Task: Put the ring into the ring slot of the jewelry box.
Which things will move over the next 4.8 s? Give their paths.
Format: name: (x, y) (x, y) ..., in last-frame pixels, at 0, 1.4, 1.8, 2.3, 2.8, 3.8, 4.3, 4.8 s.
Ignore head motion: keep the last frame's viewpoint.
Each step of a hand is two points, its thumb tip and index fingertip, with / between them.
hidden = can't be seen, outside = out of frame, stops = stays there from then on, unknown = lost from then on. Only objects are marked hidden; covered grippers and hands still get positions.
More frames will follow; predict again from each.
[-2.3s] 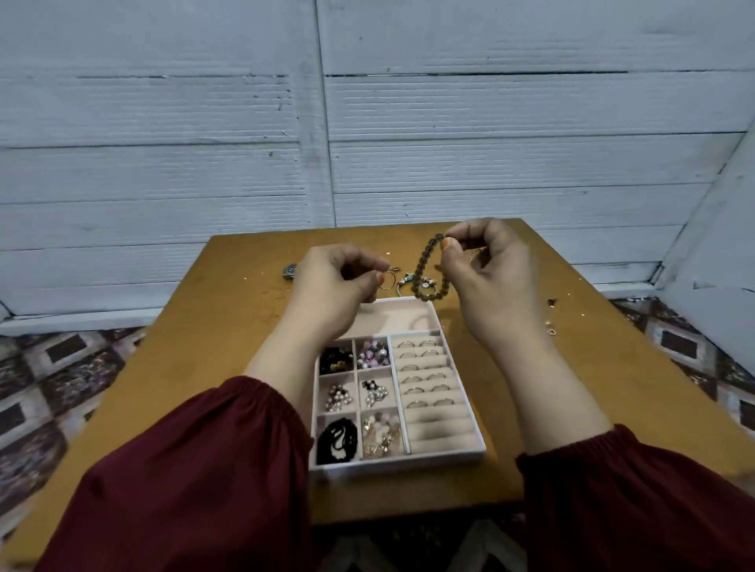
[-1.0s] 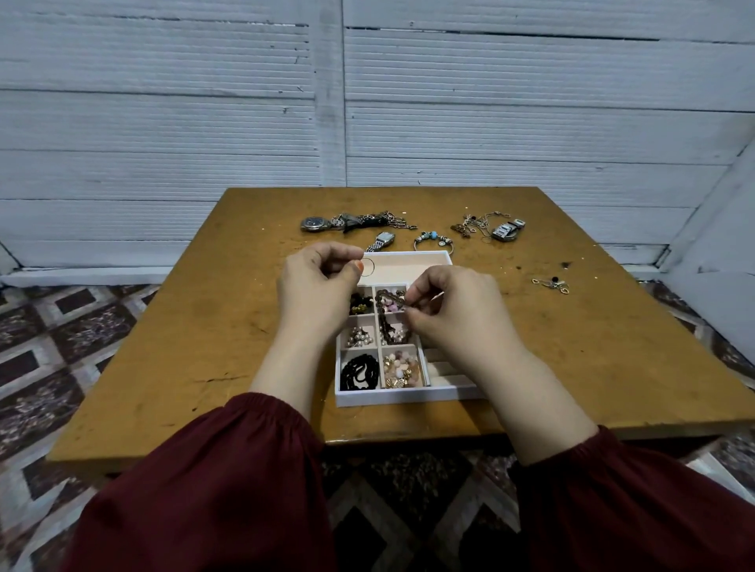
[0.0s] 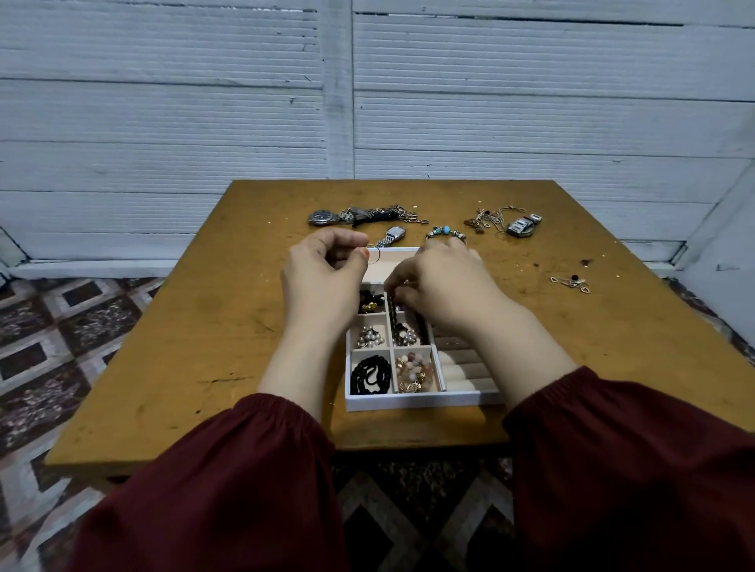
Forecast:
thin metal ring: (372, 255) (372, 252) (373, 256) (390, 263) (449, 318) (457, 359) stops
left hand: (360, 250)/(369, 238) (361, 246)/(371, 236) (362, 250)/(373, 239) (381, 258)/(390, 247) (437, 314)/(448, 300) (464, 351)/(465, 342) (461, 348)/(454, 348) (452, 333)/(452, 335)
right hand: (391, 284)/(379, 279) (421, 318)/(398, 324) (409, 309)/(403, 315) (451, 278)/(433, 281) (507, 301)/(492, 298) (497, 312)/(490, 308) stops

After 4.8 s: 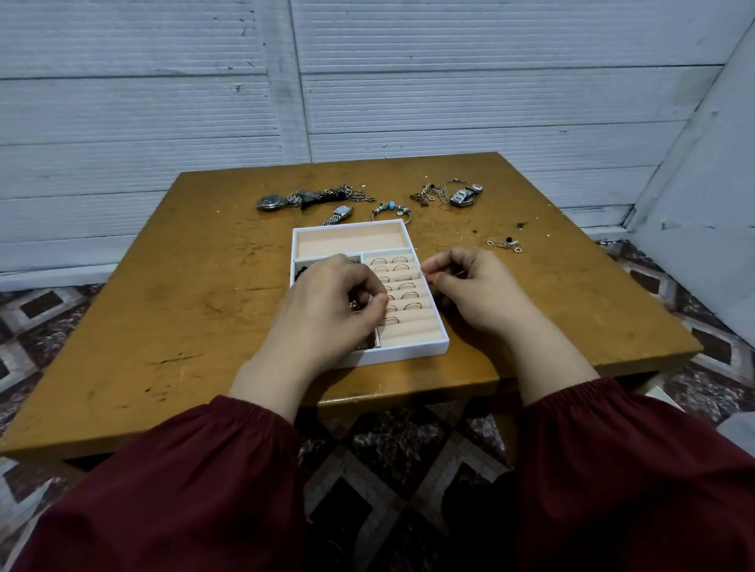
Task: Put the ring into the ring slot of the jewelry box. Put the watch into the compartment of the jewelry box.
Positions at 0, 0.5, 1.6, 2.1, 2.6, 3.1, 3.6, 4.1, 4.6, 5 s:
silver charm bangle with blue bead: (390, 213) (390, 213) (390, 213) (394, 205) (399, 181) (396, 182) (404, 171) (413, 162) (398, 184) (386, 220)
silver rectangular-faced watch: (340, 213) (340, 213) (340, 213) (340, 213) (344, 210) (343, 200) (346, 181) (342, 161) (326, 171) (315, 187)
left hand: (383, 295)/(383, 296) (372, 242)/(374, 247) (359, 158)/(362, 161) (344, 179)/(346, 184) (356, 208)/(338, 211) (349, 200)/(337, 204) (357, 175)/(345, 183) (355, 161)/(339, 156) (340, 170)/(317, 167) (329, 188)/(308, 184)
right hand: (432, 273)/(422, 272) (427, 263)/(419, 261) (411, 208)/(427, 208) (410, 195)/(414, 206) (419, 185)/(417, 178) (417, 180)/(414, 174) (427, 164)/(423, 161) (441, 155)/(436, 150) (425, 172)/(421, 167) (409, 210)/(402, 210)

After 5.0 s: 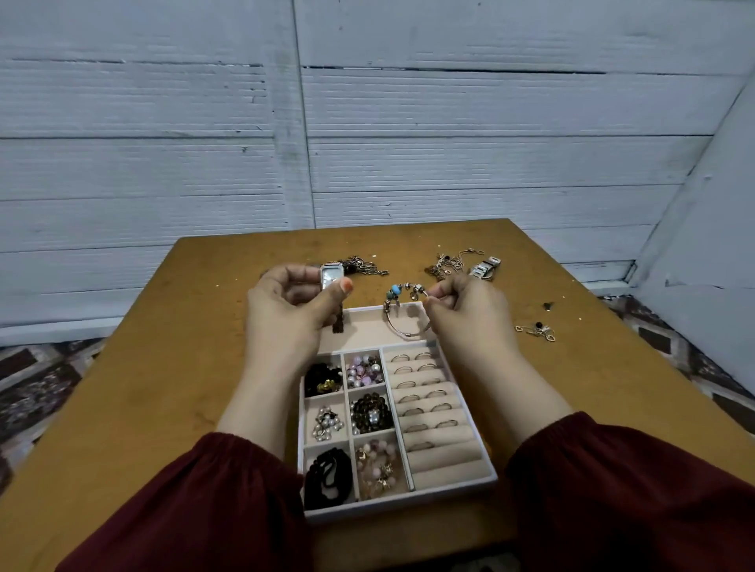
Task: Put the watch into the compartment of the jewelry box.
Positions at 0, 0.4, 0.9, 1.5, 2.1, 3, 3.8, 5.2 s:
silver charm bangle with blue bead: (408, 310) (399, 322) (394, 324) (395, 327) (400, 326) (400, 328) (392, 333) (400, 326)
silver rectangular-faced watch: (333, 282) (329, 286) (325, 283) (325, 285) (328, 287) (325, 287) (324, 286) (365, 331)
left hand: (349, 282)/(325, 276) (347, 286)/(321, 281) (342, 281)/(316, 277) (343, 282)/(317, 279) (346, 285)/(319, 283) (343, 284)/(316, 281) (340, 283)/(315, 281) (374, 321)/(359, 317)
right hand: (433, 298)/(427, 300) (417, 307)/(429, 315) (415, 299)/(409, 295) (382, 317)/(371, 316) (407, 292)/(400, 296) (409, 317)/(394, 315) (386, 322)/(365, 330) (428, 296)/(410, 291)

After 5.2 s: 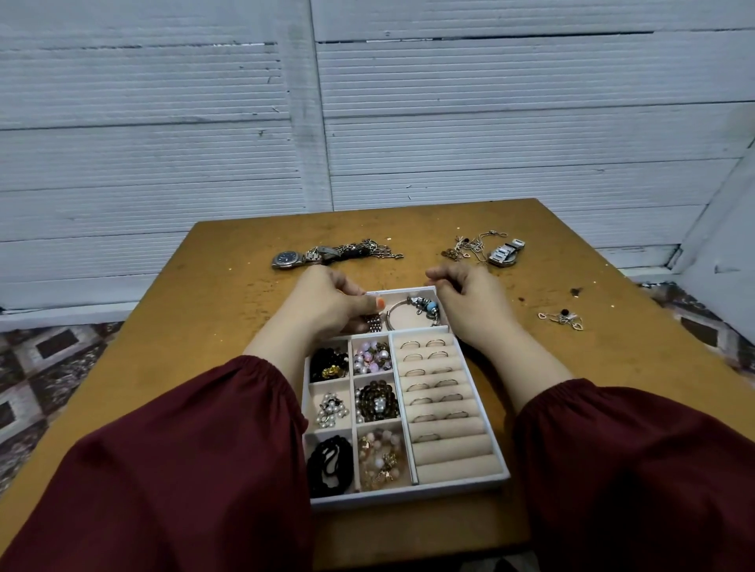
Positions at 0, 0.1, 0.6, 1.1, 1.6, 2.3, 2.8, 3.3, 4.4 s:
silver rectangular-faced watch: (374, 316) (376, 316) (375, 318) (379, 313) (383, 303) (378, 307) (382, 315) stops
left hand: (383, 305)/(368, 301) (378, 304)/(369, 306) (377, 308)/(372, 301) (373, 306)/(369, 293) (376, 296)/(375, 279) (369, 300)/(368, 283) (374, 314)/(372, 296) (372, 311)/(375, 306) (375, 298)/(371, 295)
right hand: (443, 280)/(424, 275) (447, 280)/(430, 276) (446, 302)/(436, 283) stops

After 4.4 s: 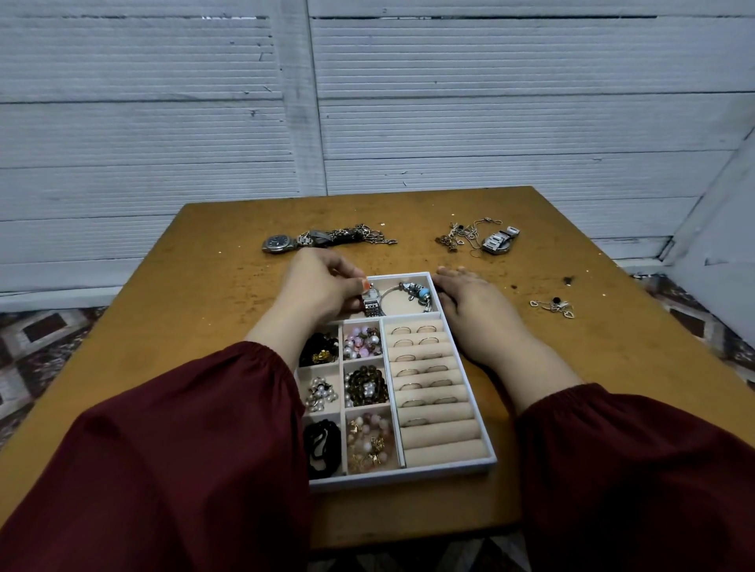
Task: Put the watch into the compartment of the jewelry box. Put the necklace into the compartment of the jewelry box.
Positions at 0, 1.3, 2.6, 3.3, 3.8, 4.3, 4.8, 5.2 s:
left hand: (366, 283)/(362, 280) (370, 290)/(357, 280) (367, 295)/(359, 281) (369, 295)/(355, 286) (360, 258)/(346, 269) (373, 237)/(372, 235) (476, 252)/(476, 251) (449, 216)/(456, 218)
right hand: (439, 292)/(429, 270) (439, 292)/(428, 270) (440, 291)/(428, 269) (439, 290)/(430, 268) (441, 291)/(429, 269) (469, 273)/(452, 256) (556, 261)/(549, 242) (504, 236)/(498, 224)

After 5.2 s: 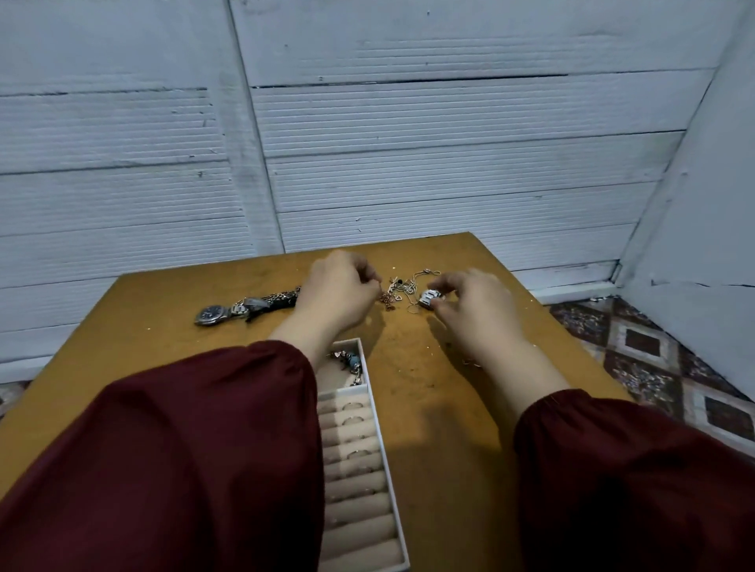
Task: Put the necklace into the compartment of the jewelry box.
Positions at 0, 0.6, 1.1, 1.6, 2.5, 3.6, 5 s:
bronze link chain necklace: (387, 298) (387, 298) (383, 305) (380, 308) (370, 301) (352, 270) (191, 447)
thin metal ring: hidden hidden hidden hidden (417, 312) (407, 320) (341, 442)
left hand: (374, 282)/(381, 284) (367, 295)/(380, 294) (368, 298)/(366, 296) (366, 299)/(364, 303) (367, 274)/(368, 276) (345, 217)/(345, 208) (170, 390)/(163, 389)
right hand: (432, 296)/(427, 283) (418, 304)/(407, 297) (410, 307)/(405, 300) (417, 311)/(418, 304) (413, 308)/(424, 307) (406, 311)/(410, 316) (345, 428)/(346, 435)

